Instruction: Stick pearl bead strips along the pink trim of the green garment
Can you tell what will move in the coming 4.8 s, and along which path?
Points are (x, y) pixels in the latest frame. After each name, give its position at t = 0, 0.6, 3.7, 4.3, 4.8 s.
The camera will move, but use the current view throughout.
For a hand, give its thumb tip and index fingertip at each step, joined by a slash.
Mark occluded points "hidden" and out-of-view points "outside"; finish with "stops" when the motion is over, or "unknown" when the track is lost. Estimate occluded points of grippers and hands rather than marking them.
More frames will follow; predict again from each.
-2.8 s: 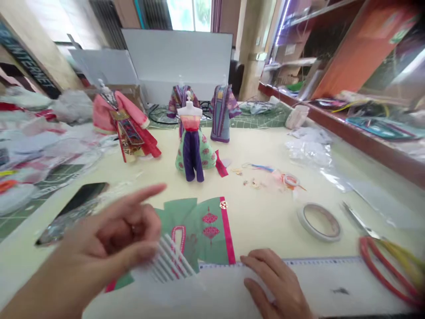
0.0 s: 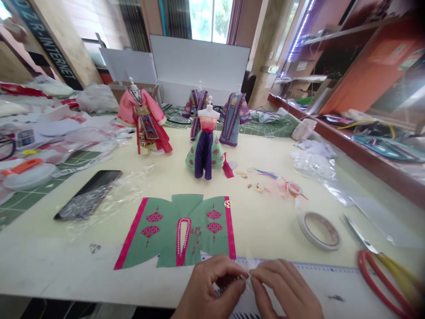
clear sheet of pearl bead stickers: (245, 300) (243, 301) (281, 232) stops
pearl bead strip: hidden hidden hidden (265, 264) (254, 263)
left hand: (243, 280)/(249, 284) (245, 274)/(247, 276) (264, 206)/(258, 186) (267, 269)/(270, 276) (264, 268)/(261, 273)

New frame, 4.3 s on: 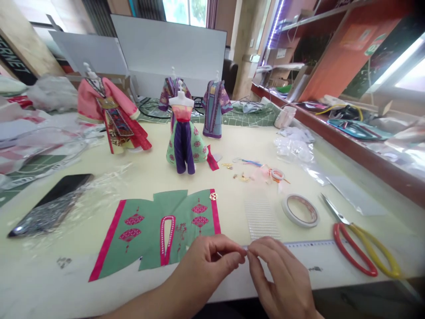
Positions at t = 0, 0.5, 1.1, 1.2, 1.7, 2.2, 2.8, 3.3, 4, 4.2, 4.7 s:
pearl bead strip: (246, 251) (236, 252) (225, 251) (223, 253) (219, 251) (218, 246) (216, 238) (215, 236) (215, 236) (214, 237) (215, 227)
left hand: (247, 256)/(252, 262) (244, 255)/(242, 260) (225, 252)/(225, 259) (223, 252)/(224, 258) (211, 242)/(214, 253) (210, 238)/(212, 249) (208, 225)/(212, 232) (206, 220)/(211, 227) (205, 223)/(206, 228) (205, 222)/(205, 227) (210, 205)/(212, 212)
right hand: (255, 254)/(247, 255) (245, 259)/(235, 253) (242, 256)/(230, 244) (238, 253)/(226, 248) (225, 262)/(222, 266) (232, 260)/(224, 261) (231, 258)/(230, 257) (225, 255)/(222, 254) (225, 252)/(224, 258) (227, 254)/(229, 256) (225, 248)/(224, 251)

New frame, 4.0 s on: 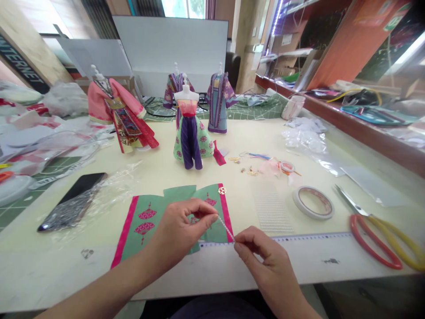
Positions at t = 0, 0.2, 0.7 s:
left hand: (216, 215)/(217, 220) (216, 214)/(216, 218) (220, 198)/(222, 205)

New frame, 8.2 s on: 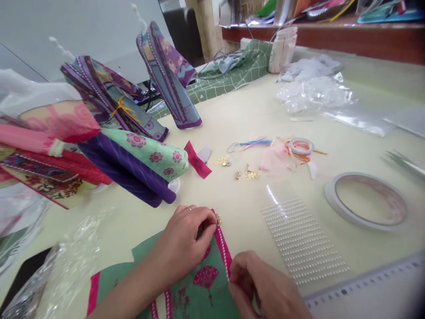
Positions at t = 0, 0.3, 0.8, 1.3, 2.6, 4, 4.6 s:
left hand: (214, 223)/(215, 231) (212, 227)/(217, 233) (206, 259)/(217, 256) (215, 268)/(222, 250) (215, 266)/(225, 244) (213, 267)/(226, 250) (214, 267)/(226, 251)

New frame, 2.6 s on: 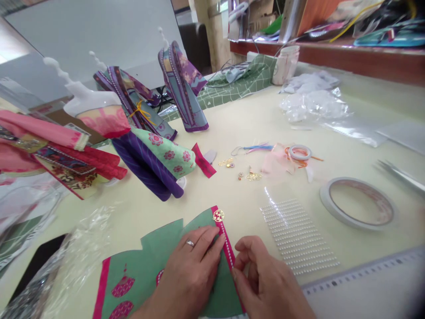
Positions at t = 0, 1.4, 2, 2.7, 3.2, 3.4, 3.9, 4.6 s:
left hand: (218, 253)/(227, 236) (216, 254)/(228, 241) (217, 254)/(228, 242) (219, 257)/(227, 242) (216, 258)/(228, 244) (217, 260)/(229, 246) (217, 264)/(230, 251) (218, 268)/(231, 253)
right hand: (243, 265)/(237, 254) (242, 264)/(237, 257) (241, 264)/(237, 258) (242, 264)/(239, 264) (243, 264)/(239, 262) (243, 263)/(239, 261) (243, 264)/(238, 259) (243, 262)/(237, 256)

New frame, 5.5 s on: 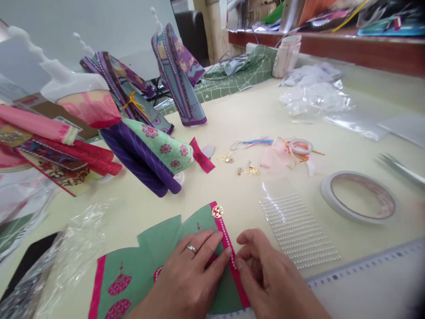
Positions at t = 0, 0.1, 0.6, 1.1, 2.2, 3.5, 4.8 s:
left hand: (216, 265)/(230, 250) (217, 266)/(231, 250) (216, 266)/(231, 251) (218, 268)/(231, 251) (217, 271)/(232, 255) (216, 271)/(232, 255) (223, 273)/(235, 258)
right hand: (243, 257)/(237, 247) (243, 258)/(238, 248) (243, 259)/(242, 253) (245, 258)/(244, 253) (244, 262)/(245, 255) (244, 261)/(248, 257) (245, 260)/(249, 256)

